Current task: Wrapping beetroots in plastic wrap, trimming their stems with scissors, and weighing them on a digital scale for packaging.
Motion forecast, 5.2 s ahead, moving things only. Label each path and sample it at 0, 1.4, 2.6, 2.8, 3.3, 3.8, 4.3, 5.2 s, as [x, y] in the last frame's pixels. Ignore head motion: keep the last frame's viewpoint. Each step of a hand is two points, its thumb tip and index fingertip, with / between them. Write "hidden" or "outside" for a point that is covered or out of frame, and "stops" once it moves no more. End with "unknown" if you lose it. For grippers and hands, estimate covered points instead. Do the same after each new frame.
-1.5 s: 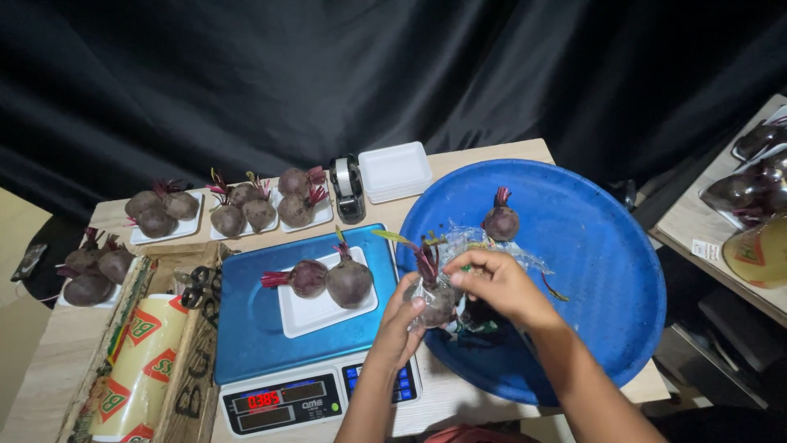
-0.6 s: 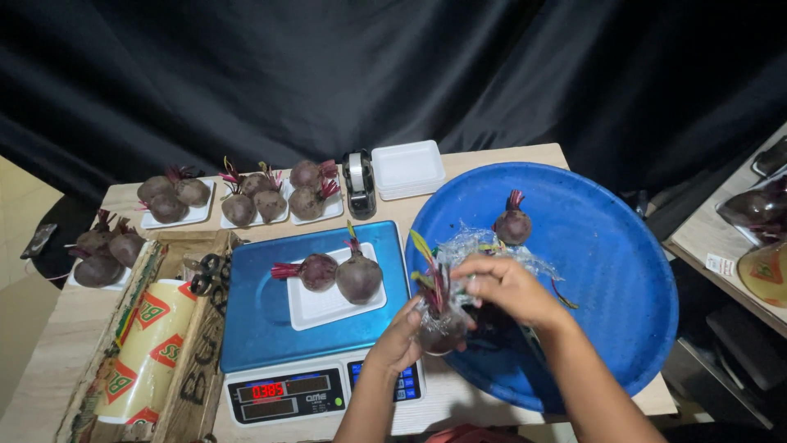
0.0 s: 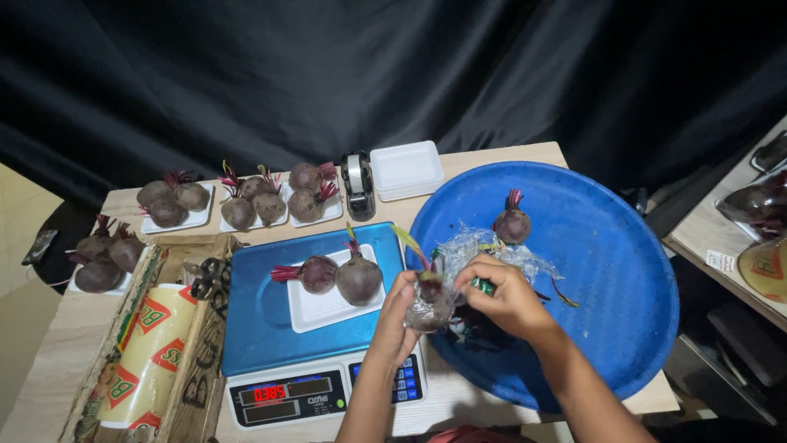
large beetroot with long stems: [429, 308] [405, 277] [435, 297] [425, 295] [401, 305] [410, 316] [434, 323] [435, 282]
piece of clear plastic wrap: [443, 303] [436, 304] [458, 296] [465, 287] [482, 256] [472, 252] hidden hidden
knife with dark handle: hidden [526, 323] [526, 323] [526, 323] [526, 323] [526, 323] [513, 308] [488, 331]
left hand: [412, 284]/[424, 281] [366, 272]/[392, 260] [448, 304]/[419, 266] [400, 296]/[428, 272] [376, 299]/[410, 278] [392, 313]/[411, 285] [407, 307]/[424, 299] [414, 285]/[437, 269]
right hand: [463, 288]/[455, 288] [469, 311]/[470, 322] [465, 285]/[465, 292] [480, 274]/[482, 277] [518, 243]/[512, 229] [493, 259]/[510, 272] [517, 328]/[523, 313] [488, 351]/[479, 309]

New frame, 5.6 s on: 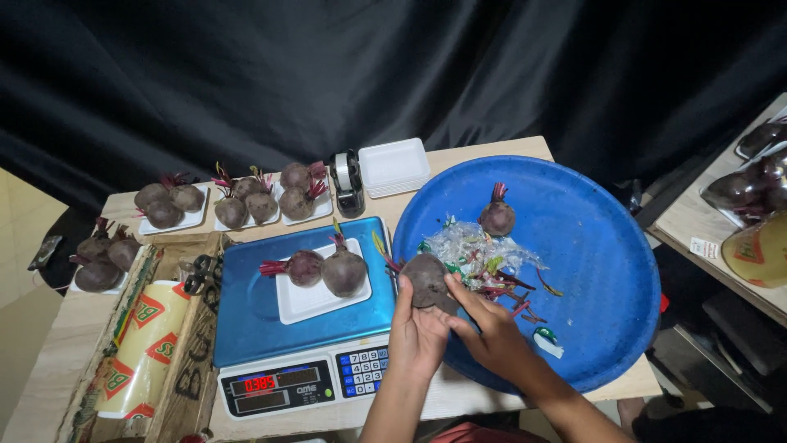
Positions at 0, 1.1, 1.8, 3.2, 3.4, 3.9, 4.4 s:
large beetroot with long stems: [423, 278] [432, 292] [429, 300] [420, 303] [426, 300] [426, 315] [419, 311]
knife with dark handle: [453, 309] [488, 274] [455, 293] [458, 302] [453, 298] [456, 304] [456, 295]
left hand: [404, 278]/[430, 265] [443, 296]/[413, 281] [445, 318]/[419, 269] [433, 322]/[415, 273] [443, 319]/[416, 272] [403, 304]/[421, 287] [394, 295]/[422, 291]
right hand: [453, 320]/[449, 279] [479, 277]/[478, 270] [462, 305]/[451, 268] [469, 312]/[447, 283] [459, 307]/[444, 272] [465, 315]/[447, 279] [463, 303]/[450, 280]

